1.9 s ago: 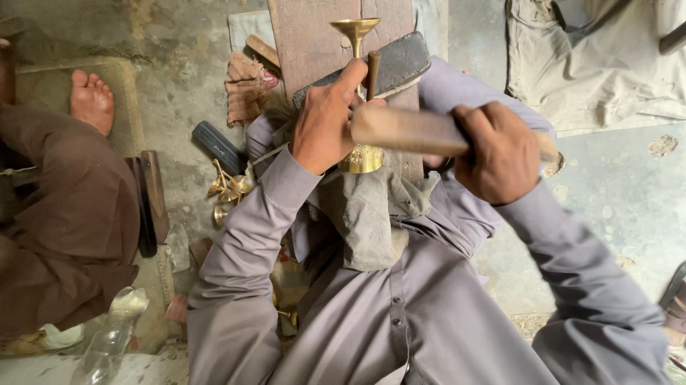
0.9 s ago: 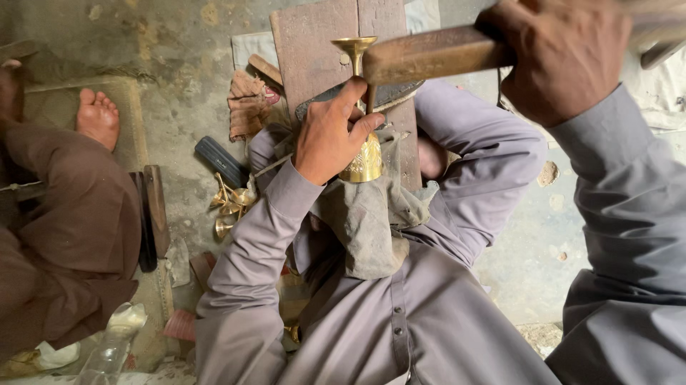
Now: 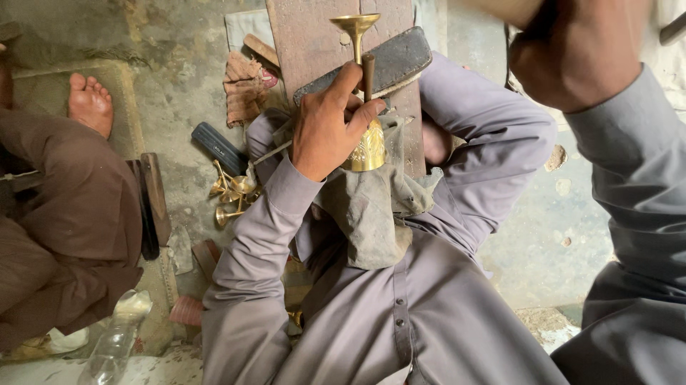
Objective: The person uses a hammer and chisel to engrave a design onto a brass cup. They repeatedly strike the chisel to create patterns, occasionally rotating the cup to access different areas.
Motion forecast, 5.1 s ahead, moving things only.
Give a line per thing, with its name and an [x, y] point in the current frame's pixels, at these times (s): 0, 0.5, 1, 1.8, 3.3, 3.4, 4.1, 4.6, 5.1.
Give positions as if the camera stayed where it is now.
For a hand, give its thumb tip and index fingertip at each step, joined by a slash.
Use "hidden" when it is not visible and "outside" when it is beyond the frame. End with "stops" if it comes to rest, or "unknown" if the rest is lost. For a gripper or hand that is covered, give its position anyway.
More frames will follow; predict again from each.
wooden mallet stick: [520, 11] [494, 35] [497, 13] [474, 65] [436, 56] [426, 42] [426, 43] [424, 51] [427, 45]
short engraving chisel: [369, 80] [364, 96] [352, 93] hidden [344, 119] [342, 114] [342, 116] [349, 122] [345, 115]
left hand: [384, 103]/[362, 80] [381, 103]/[364, 77] [372, 108]/[352, 95] [361, 105]/[346, 88] [362, 123]/[342, 122] [361, 125]/[342, 111] [362, 126]/[344, 117] [367, 127]/[350, 128] [365, 124]/[349, 113]
right hand: [547, 25]/outside [562, 37]/[541, 6] [536, 29]/[514, 3] [528, 57]/[508, 30] [477, 38]/[448, 24] [485, 26]/[457, 15] [492, 38]/[460, 23] [497, 39]/[460, 21] [497, 46]/[460, 26]

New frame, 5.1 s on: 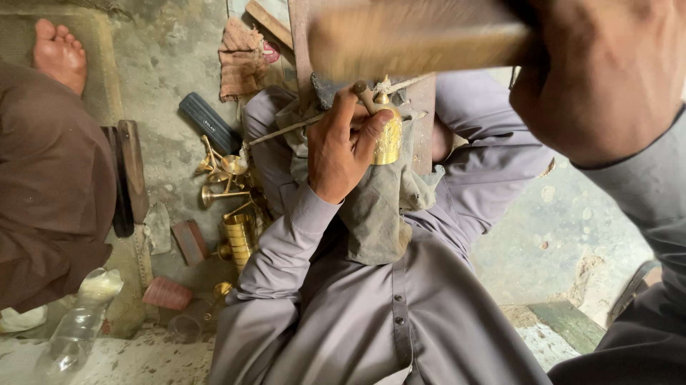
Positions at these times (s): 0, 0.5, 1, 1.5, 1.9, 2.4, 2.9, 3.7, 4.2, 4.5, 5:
wooden mallet stick: [477, 34] [485, 43] [482, 58] [522, 75] [485, 60] [539, 49] [527, 11] [557, 1] outside outside outside
short engraving chisel: [367, 101] [367, 107] hidden hidden hidden [366, 81] [381, 75] [386, 75] [379, 78] stops
left hand: [388, 113]/[369, 99] [388, 114]/[368, 112] [384, 122]/[373, 115] [375, 125]/[352, 98] [387, 125]/[370, 119] [387, 91]/[367, 75] [399, 94]/[374, 70] [401, 96]/[383, 59] [397, 100]/[375, 78] stops
right hand: [552, 43]/[521, 18] [558, 49]/[534, 22] [552, 44]/[531, 13] [595, 82]/[583, 13] [568, 71]/[558, 13] [607, 65]/[593, 24] [566, 47]/[554, 35] [556, 12]/outside outside outside [560, 2]/outside

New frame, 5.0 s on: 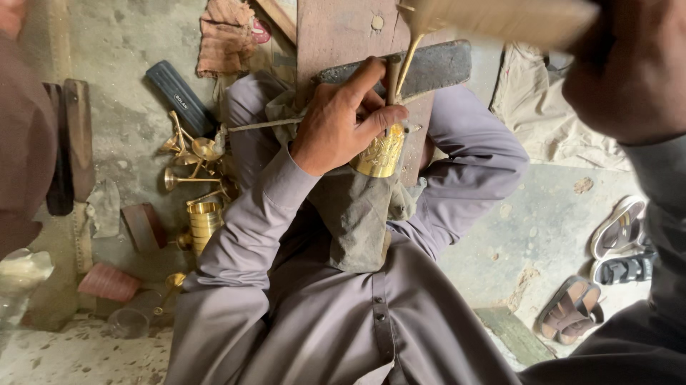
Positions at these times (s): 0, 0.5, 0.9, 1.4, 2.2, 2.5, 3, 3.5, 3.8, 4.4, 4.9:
wooden mallet stick: [536, 19] [522, 37] [583, 20] [546, 20] [566, 18] [510, 49] [597, 47] [574, 45] [550, 55] [588, 54] [532, 83]
short engraving chisel: [392, 83] [394, 85] [394, 87] [390, 87] [392, 91] [393, 96] [386, 80] [412, 96] [414, 95] [418, 95] [417, 103]
left hand: [407, 111]/[389, 80] [408, 109]/[389, 79] [408, 116]/[391, 81] [406, 111]/[383, 91] [405, 116]/[389, 91] [406, 121]/[388, 90] [399, 103]/[390, 71] [413, 131]/[416, 82] [415, 127]/[406, 94] [418, 124]/[417, 94] [420, 125]/[417, 99]
right hand: [582, 43]/[551, 13] [577, 40]/[550, 13] [575, 32]/[551, 6] [586, 28]/[574, 4] [582, 28]/outside [556, 53]/[532, 29] [588, 63]/[585, 26] [575, 77]/[572, 40] [575, 76]/[571, 41] [564, 86]/[561, 53] [564, 95]/[557, 64]

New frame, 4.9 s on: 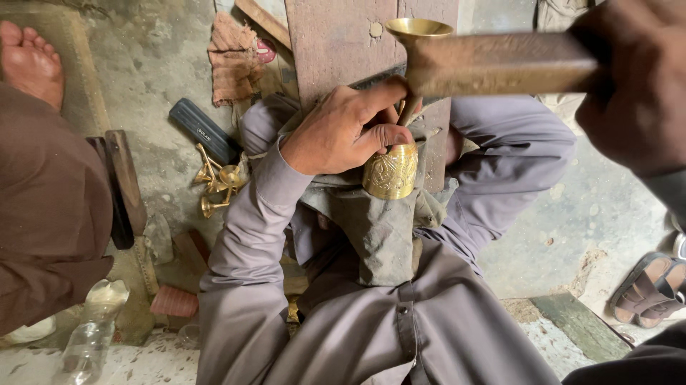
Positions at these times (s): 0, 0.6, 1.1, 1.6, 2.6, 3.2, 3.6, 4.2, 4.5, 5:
wooden mallet stick: [547, 64] [586, 46] [617, 49] [572, 57] [591, 65] [549, 93] [639, 69] [530, 123] [505, 152] [499, 148]
short engraving chisel: [408, 110] [412, 116] [415, 118] [417, 117] [421, 123] [421, 133] [427, 124] [401, 131] [285, 114] outside
engraved brass goblet: [392, 166] [392, 166] [392, 166] [392, 166] [392, 166] [392, 166] [392, 166] [392, 166] [392, 166] [388, 83]
left hand: [413, 134]/[409, 105] [416, 151]/[424, 97] [423, 151]/[422, 106] [424, 148]/[423, 107] [429, 151]/[418, 115] [430, 155]/[421, 119] [428, 150]/[423, 113] [409, 154]/[408, 125] [307, 120]/[287, 99] outside
right hand: [589, 73]/[575, 40] [588, 104]/[597, 64] [596, 92]/[602, 50] [604, 89]/[598, 41] [592, 102]/[604, 64] [584, 107]/[612, 56] [586, 112]/[606, 70] [589, 130]/[584, 108] [516, 149]/[518, 135] [503, 179]/[516, 147]

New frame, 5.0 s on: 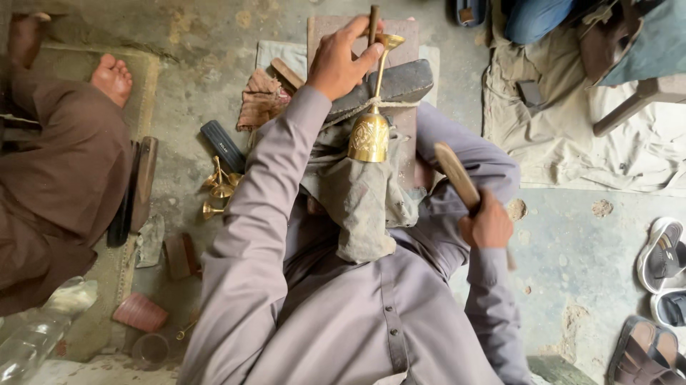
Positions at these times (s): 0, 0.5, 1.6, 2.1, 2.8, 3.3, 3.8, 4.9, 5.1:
wooden mallet stick: [467, 192] [460, 204] hidden hidden [417, 270] stops
short engraving chisel: [373, 27] [401, 31] hidden hidden [407, 175] [411, 168] [409, 166] [446, 203] [521, 243]
engraved brass goblet: [371, 126] [368, 133] [354, 137] [363, 150] [360, 160] [363, 160] [363, 161] [371, 168] [365, 168]
left hand: [377, 47]/[375, 27] [404, 47]/[406, 29] [330, 153]/[338, 155] [327, 171]/[327, 158] [338, 197]/[335, 162] [341, 202]/[339, 162] [344, 201]/[340, 163] [352, 206]/[350, 168] [341, 207]/[341, 170]
right hand: [472, 210]/[477, 184] [440, 228]/[461, 217] [347, 150]/[375, 118] [381, 174]/[407, 138] [396, 171]/[392, 161] [387, 164]/[392, 160] [381, 156]/[386, 152] [420, 184]/[424, 183] [516, 223]/[509, 210]

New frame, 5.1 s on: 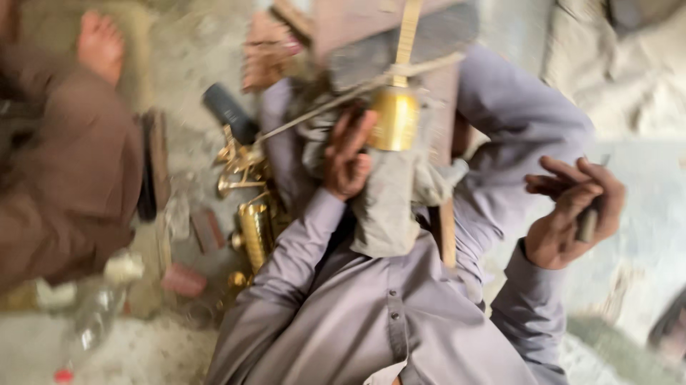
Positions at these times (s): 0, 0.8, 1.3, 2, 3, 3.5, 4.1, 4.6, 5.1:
short engraving chisel: [590, 214] hidden hidden hidden hidden hidden outside outside outside
engraved brass goblet: [394, 111] [405, 112] [396, 102] [417, 87] stops
left hand: [364, 158]/[367, 113] [341, 151]/[328, 104] [335, 144]/[330, 97] [324, 156]/[317, 118] [261, 171]/[261, 152] [268, 149]/[267, 141] [289, 114]/[274, 102] unknown
right hand: [588, 188]/[579, 170] [482, 207]/[482, 190] [536, 217]/[563, 217] [497, 107]/[522, 104] [505, 44]/[523, 38] unknown

